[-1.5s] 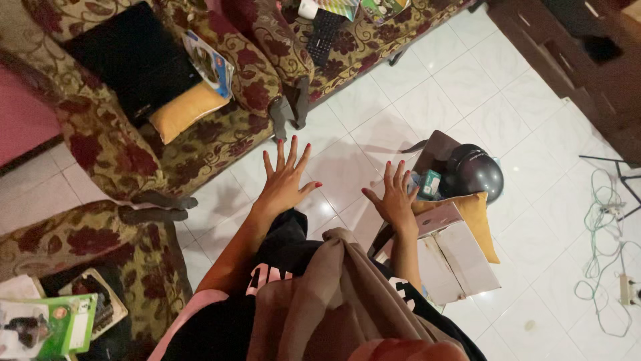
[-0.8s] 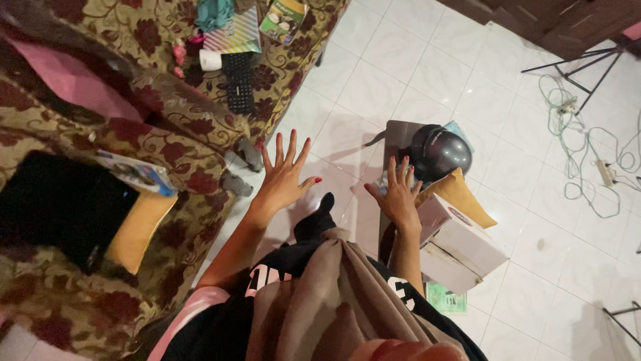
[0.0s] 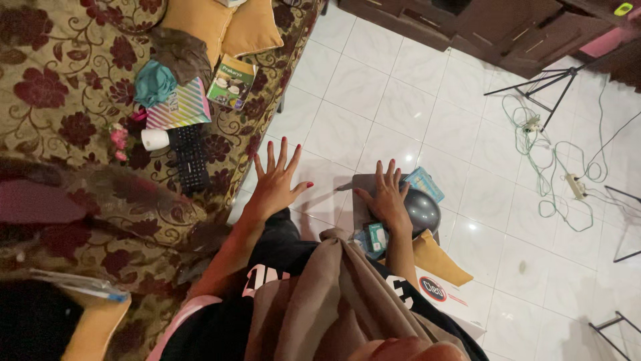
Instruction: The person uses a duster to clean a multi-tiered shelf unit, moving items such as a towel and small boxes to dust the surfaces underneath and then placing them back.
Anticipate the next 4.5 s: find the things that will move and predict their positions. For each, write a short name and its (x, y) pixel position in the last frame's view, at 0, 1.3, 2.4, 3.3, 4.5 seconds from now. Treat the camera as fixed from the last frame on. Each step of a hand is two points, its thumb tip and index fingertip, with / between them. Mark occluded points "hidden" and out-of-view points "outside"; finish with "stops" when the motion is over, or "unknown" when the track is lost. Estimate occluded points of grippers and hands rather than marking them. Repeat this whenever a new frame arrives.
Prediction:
left hand: (312, 186)/(298, 146) outside outside outside outside
right hand: (356, 192)/(381, 162) outside outside outside outside

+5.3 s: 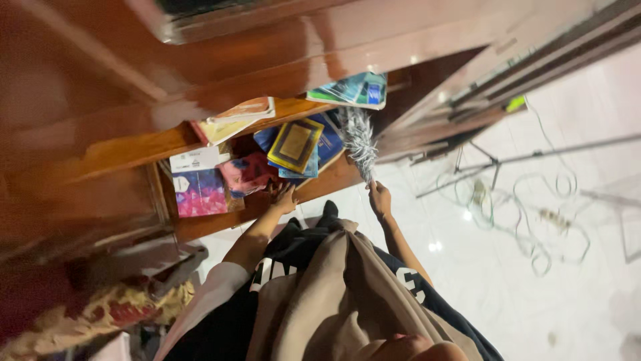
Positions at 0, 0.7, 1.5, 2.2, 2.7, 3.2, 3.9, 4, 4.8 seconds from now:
grey fluffy duster: (359, 138) (369, 168) (466, 297) outside outside outside outside outside outside
left hand: (303, 197)/(299, 177) (330, 196)/(327, 175) (467, 318)/(476, 289) outside/(585, 346) outside outside outside outside outside
right hand: (371, 177)/(366, 187) (388, 240)/(383, 247) outside outside outside outside outside outside outside

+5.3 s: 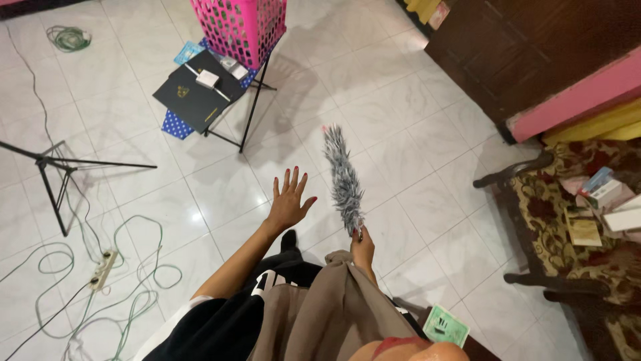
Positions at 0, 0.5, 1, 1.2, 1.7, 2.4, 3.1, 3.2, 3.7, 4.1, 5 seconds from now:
grey fluffy duster: (343, 180) (390, 109) (415, 27) outside outside outside outside outside outside outside outside
left hand: (315, 200)/(304, 173) (342, 106)/(334, 83) (378, 45)/(367, 24) (380, 25)/(368, 6) outside outside outside outside outside outside outside
right hand: (355, 230)/(361, 222) (388, 156)/(394, 148) (426, 71)/(427, 59) (423, 34)/(424, 22) outside outside outside outside outside outside outside

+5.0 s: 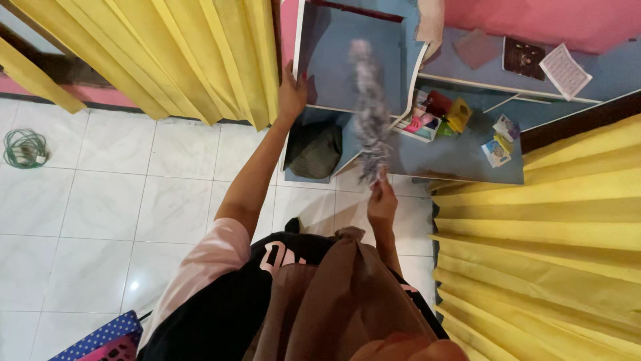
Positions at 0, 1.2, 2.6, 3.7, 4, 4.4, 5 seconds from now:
grey fluffy duster: (370, 112) (336, 66) (369, 18) (415, 19) (339, 60) (351, 116) (393, 97)
left hand: (303, 73)/(288, 56) (301, 81)/(292, 54) (301, 2)/outside outside outside outside (303, 27)/outside
right hand: (376, 186)/(379, 167) (354, 137)/(358, 122) (399, 88)/(401, 68) (417, 104)/(424, 79) (396, 134)/(397, 115) (417, 162)/(416, 149) (400, 164)/(402, 148)

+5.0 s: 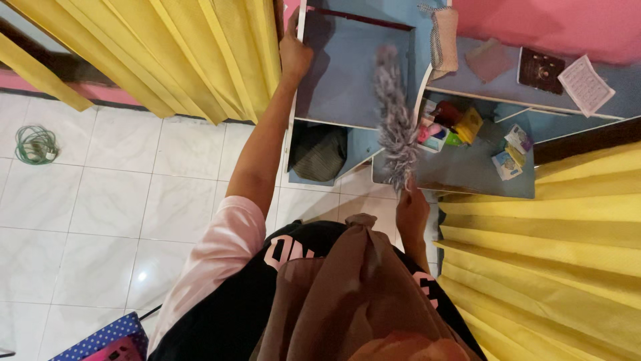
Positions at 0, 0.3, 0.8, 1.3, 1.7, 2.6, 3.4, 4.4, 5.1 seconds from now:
grey fluffy duster: (395, 118) (361, 93) (402, 89) (392, 132) (407, 149) (412, 116) (450, 118) (472, 102) (509, 88)
beige folded towel: (445, 41) (445, 41) (445, 41) (445, 41) (449, 44) (356, 82) stops
small mauve cloth: (489, 61) (489, 61) (489, 61) (489, 61) (489, 61) (489, 61) (489, 61) (506, 64) (374, 79)
left hand: (303, 40)/(298, 8) (307, 37)/(297, 9) (304, 38)/(300, 10) (313, 35)/(298, 10) (437, 49)/(419, 45) (343, 106)/(322, 80) (382, 111)/(381, 85) (498, 65)/(499, 59) (384, 72)/(368, 61)
right hand: (400, 189)/(402, 173) (377, 166)/(379, 146) (399, 156)/(405, 136) (400, 207)/(406, 190) (412, 216)/(418, 200) (416, 199)/(424, 180) (442, 189)/(454, 173) (492, 182)/(499, 160) (521, 160)/(529, 144)

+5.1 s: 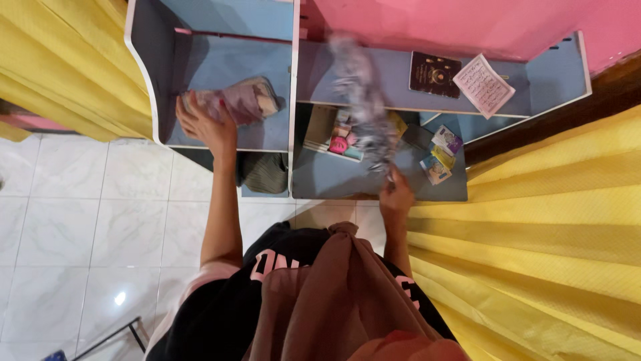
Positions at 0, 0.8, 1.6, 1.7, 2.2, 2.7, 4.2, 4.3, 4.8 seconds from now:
grey fluffy duster: (363, 105) (380, 105) (390, 94) (377, 93) (413, 90) (408, 75) (396, 81) (397, 78) (418, 93)
dark booklet with gold print: (435, 75) (435, 75) (435, 75) (435, 75) (435, 75) (435, 75) (433, 67) (442, 63) hidden
white booklet with printed text: (484, 85) (484, 85) (484, 85) (484, 85) (484, 85) (485, 86) (445, 79) (456, 76) (287, 48)
left hand: (221, 101)/(194, 92) (283, 97)/(260, 72) (427, 115)/(435, 91) (445, 114)/(453, 90) (492, 103)/(487, 81) (485, 84)/(469, 64) (441, 89)/(432, 77) (450, 80)/(441, 69) (296, 65)/(265, 68)
right hand: (387, 179)/(390, 162) (384, 179)/(385, 167) (400, 186)/(403, 172) (407, 183)/(409, 170) (458, 162)/(460, 146) (465, 126)/(465, 123) (444, 146)/(443, 139) (444, 146)/(445, 137) (458, 153)/(455, 156)

